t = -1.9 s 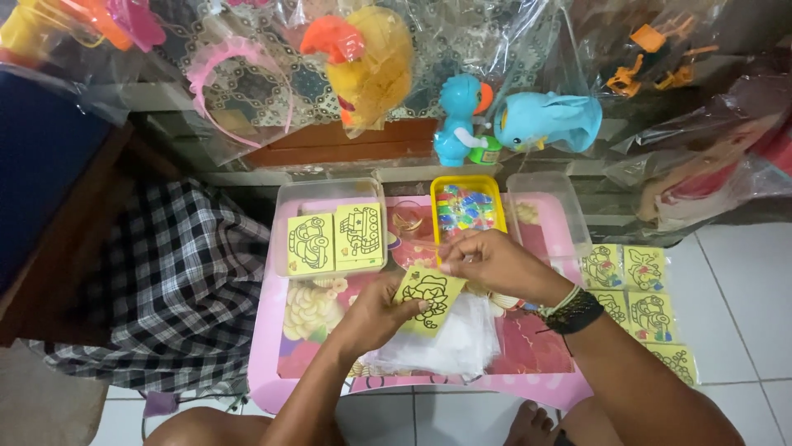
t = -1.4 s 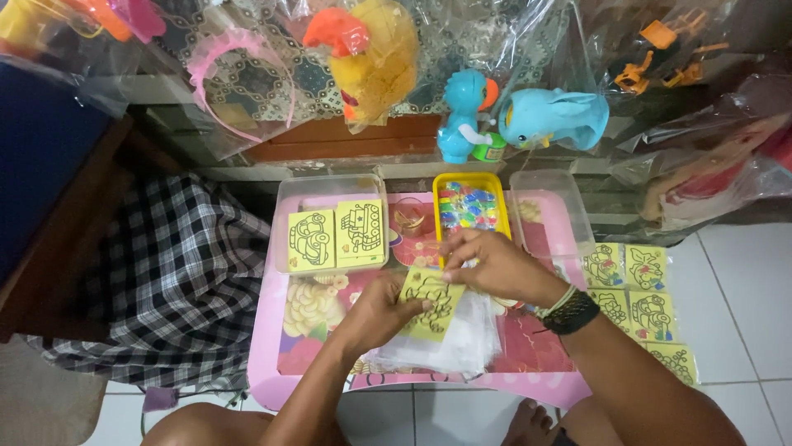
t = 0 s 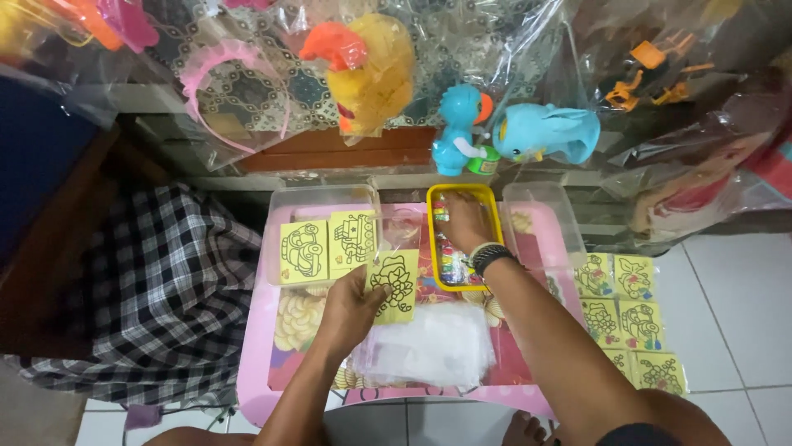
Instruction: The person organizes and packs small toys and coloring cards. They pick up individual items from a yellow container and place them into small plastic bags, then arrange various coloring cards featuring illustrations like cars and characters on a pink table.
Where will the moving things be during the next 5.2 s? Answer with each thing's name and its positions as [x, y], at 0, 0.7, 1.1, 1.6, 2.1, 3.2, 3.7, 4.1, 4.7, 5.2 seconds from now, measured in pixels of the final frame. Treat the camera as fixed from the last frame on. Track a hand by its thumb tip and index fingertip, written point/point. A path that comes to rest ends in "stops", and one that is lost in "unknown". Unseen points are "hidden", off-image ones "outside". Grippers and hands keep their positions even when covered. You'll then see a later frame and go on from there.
yellow grape coloring card in clear sleeve: [392, 286] [397, 287] [406, 294] [411, 298] [416, 300] [421, 306] [351, 252] [352, 264] [365, 265] [412, 288]
small multicolored paint packet: hidden [479, 224] [481, 244] [452, 258] [454, 263] [429, 312] [363, 259] [363, 266] [373, 272] [420, 292]
left hand: [387, 296]/[392, 284] [395, 296]/[396, 288] [399, 303]/[401, 290] [402, 310]/[404, 298] [409, 312]/[407, 311] [416, 311]/[417, 307] [342, 264]/[346, 258] [345, 269]/[348, 264] [359, 273]/[360, 267] [402, 299]/[402, 301]
right hand: [438, 219]/[442, 199] [485, 225]/[479, 216] [474, 255]/[465, 244] [447, 269]/[437, 260] [455, 275]/[440, 269] [441, 274]/[433, 276] [430, 223]/[428, 217] [392, 227]/[399, 224] [437, 212]/[436, 201] [450, 238]/[445, 231]

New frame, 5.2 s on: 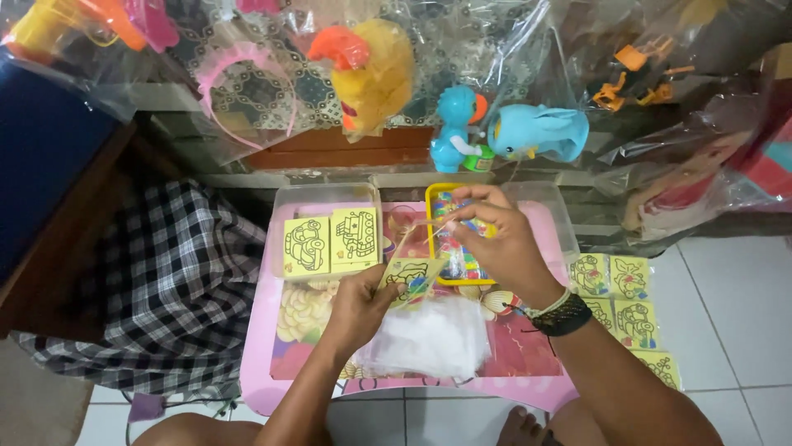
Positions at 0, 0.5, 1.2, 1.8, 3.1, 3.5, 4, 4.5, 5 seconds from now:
yellow grape coloring card in clear sleeve: [411, 280] [413, 285] [409, 281] [414, 282] [416, 273] [414, 278] [417, 282] [420, 275] [428, 267]
small multicolored paint packet: [418, 284] [424, 290] [424, 291] [426, 292] [430, 279] [430, 284] [434, 290] [435, 285] [445, 275]
left hand: [401, 290]/[401, 292] [409, 294]/[407, 293] [399, 282]/[400, 274] [393, 247]/[409, 267] [407, 262]/[412, 240] [399, 267]/[399, 254] [403, 267]/[400, 268] [399, 269]/[394, 270] [407, 265]/[401, 258]
right hand: [448, 229]/[443, 222] [432, 258]/[429, 259] [432, 252]/[438, 209] [437, 235]/[432, 256] [445, 261]/[441, 240] [443, 261]/[441, 252] [445, 261]/[444, 259] [444, 263]/[445, 248] [455, 260]/[457, 254]

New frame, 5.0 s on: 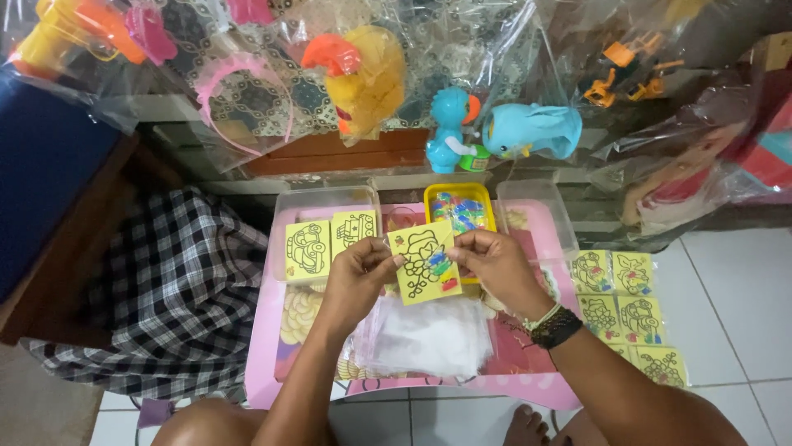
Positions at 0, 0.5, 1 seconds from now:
yellow grape coloring card in clear sleeve: [424, 261] [488, 248] [631, 300]
small multicolored paint packet: [442, 269] [505, 259] [644, 315]
left hand: [404, 260]/[398, 254] [402, 302]/[403, 289] [372, 330]/[376, 313]
right hand: [451, 254]/[453, 248] [517, 245]/[516, 240] [660, 309]/[655, 306]

